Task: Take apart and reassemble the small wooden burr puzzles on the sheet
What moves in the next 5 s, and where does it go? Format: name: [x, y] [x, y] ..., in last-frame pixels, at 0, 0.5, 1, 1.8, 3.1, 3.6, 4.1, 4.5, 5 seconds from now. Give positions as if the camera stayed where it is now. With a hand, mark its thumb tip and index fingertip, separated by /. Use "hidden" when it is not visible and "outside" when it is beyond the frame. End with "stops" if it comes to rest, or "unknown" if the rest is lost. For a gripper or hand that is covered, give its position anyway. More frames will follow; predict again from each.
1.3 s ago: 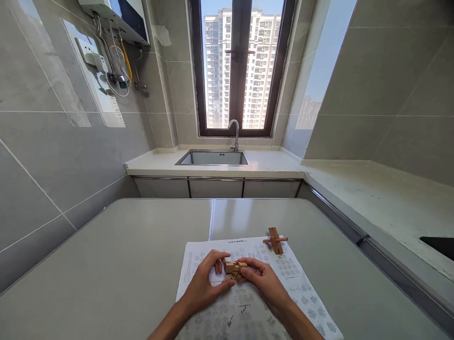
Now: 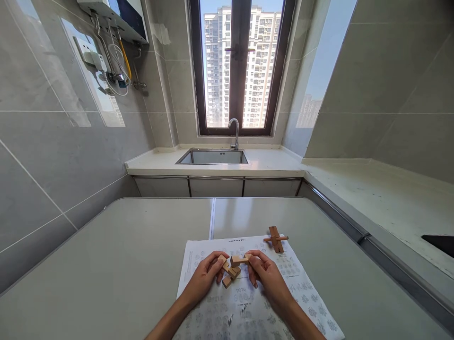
light wooden block burr puzzle: [233, 268] [231, 278] [234, 278] [234, 280] [234, 288] [233, 289] [233, 288] [234, 279] [229, 267]
left hand: [224, 258]/[231, 261] [228, 267]/[238, 264] [230, 270]/[237, 259] [233, 275]/[240, 262] [236, 276]/[242, 272] [237, 276]/[242, 275] [236, 275]/[243, 273] [243, 303]/[239, 265] [238, 286]/[231, 256]
right hand: [250, 255]/[244, 258] [239, 272]/[233, 269] [237, 272]/[234, 267] [238, 273]/[235, 270] [236, 277]/[242, 278] [237, 278]/[243, 281] [237, 278]/[242, 279] [241, 268]/[243, 274] [243, 266]/[242, 260]

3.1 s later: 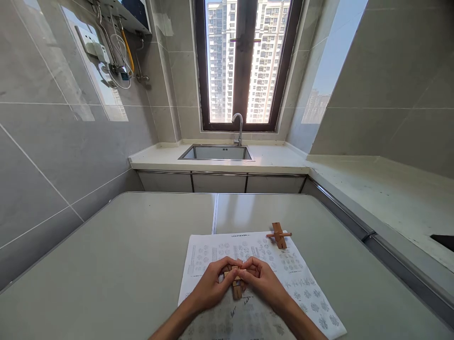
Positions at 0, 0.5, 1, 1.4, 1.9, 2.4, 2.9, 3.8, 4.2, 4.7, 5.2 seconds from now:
light wooden block burr puzzle: [236, 280] [236, 282] [236, 280] [237, 272] [231, 260] [231, 260] [228, 254] [233, 265] stops
left hand: [239, 270]/[245, 265] [239, 270]/[245, 269] [239, 269]/[246, 266] [245, 295]/[242, 259] [241, 278]/[234, 250] [241, 277]/[233, 248] [234, 268]/[228, 242] [235, 272]/[239, 256] [235, 271]/[237, 256] [235, 271]/[239, 256] [234, 275]/[237, 257]
right hand: [239, 270]/[244, 272] [240, 271]/[245, 274] [240, 271]/[244, 272] [244, 262]/[245, 268] [246, 260]/[245, 254] [236, 282]/[234, 272] [244, 264]/[242, 260] [242, 262]/[246, 271] [241, 265]/[243, 270] [240, 269]/[242, 273] [240, 269]/[241, 273]

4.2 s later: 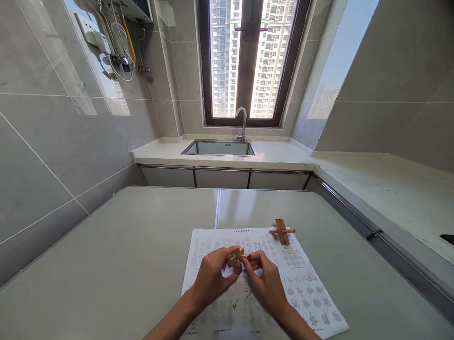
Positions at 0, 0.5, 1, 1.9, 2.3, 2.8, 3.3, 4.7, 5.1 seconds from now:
left hand: [237, 265]/[239, 250] [237, 265]/[241, 251] [236, 268]/[239, 251] [236, 267]/[235, 245] [242, 275]/[239, 246] [244, 281]/[242, 253] [241, 279]/[243, 251] [243, 269]/[236, 245] [233, 263]/[233, 243]
right hand: [244, 259]/[245, 264] [242, 263]/[244, 267] [242, 263]/[243, 267] [248, 256]/[253, 263] [255, 251]/[249, 250] [246, 256]/[243, 259] [246, 256]/[243, 259] [247, 260]/[247, 259] [247, 253]/[247, 254]

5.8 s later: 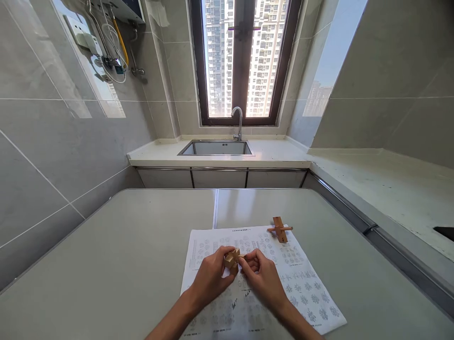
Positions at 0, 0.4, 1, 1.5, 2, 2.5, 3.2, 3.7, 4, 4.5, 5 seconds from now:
light wooden block burr puzzle: [232, 259] [233, 259] [232, 261] [236, 266] [268, 236] stops
left hand: [233, 266]/[235, 252] [233, 268]/[236, 252] [242, 283]/[237, 256] [238, 284]/[240, 254] [233, 258]/[232, 242] [233, 272]/[237, 276] stops
right hand: [239, 258]/[245, 264] [238, 264]/[243, 268] [243, 258]/[241, 264] [243, 255]/[250, 276] [262, 237]/[256, 244] [238, 265]/[240, 273] stops

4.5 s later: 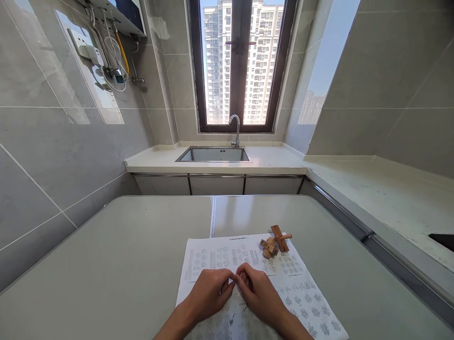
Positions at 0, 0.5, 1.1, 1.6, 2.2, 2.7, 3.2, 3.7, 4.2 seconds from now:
reddish-brown wooden cross puzzle: [279, 238] [279, 238] [279, 238] [279, 238] [281, 234] [233, 267] [229, 271] [227, 272] [230, 277]
left hand: [231, 284]/[236, 287] [231, 282]/[235, 288] [230, 283]/[236, 286] [230, 282]/[236, 285] [230, 283]/[236, 286] [236, 293]/[225, 244] [234, 296]/[229, 248] [232, 294]/[226, 247] [230, 287]/[232, 257]
right hand: [236, 276]/[238, 284] [235, 276]/[238, 284] [242, 267]/[243, 274] [290, 236]/[289, 231] [293, 234]/[292, 235] [244, 264]/[243, 262] [238, 270]/[238, 268] [239, 271]/[237, 270] [236, 289]/[231, 258]

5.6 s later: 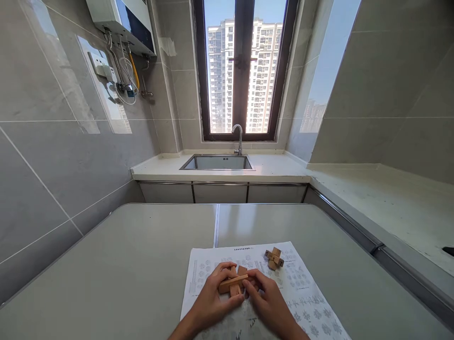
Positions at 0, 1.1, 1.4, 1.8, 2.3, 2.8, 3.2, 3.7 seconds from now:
left hand: [244, 299]/[242, 283] [241, 295]/[240, 278] [239, 293]/[240, 283] [233, 282]/[244, 283] [231, 281]/[241, 287] stops
right hand: [244, 279]/[241, 282] [244, 285]/[243, 290] [245, 284]/[245, 290] [252, 272]/[247, 281] [249, 274]/[246, 284] stops

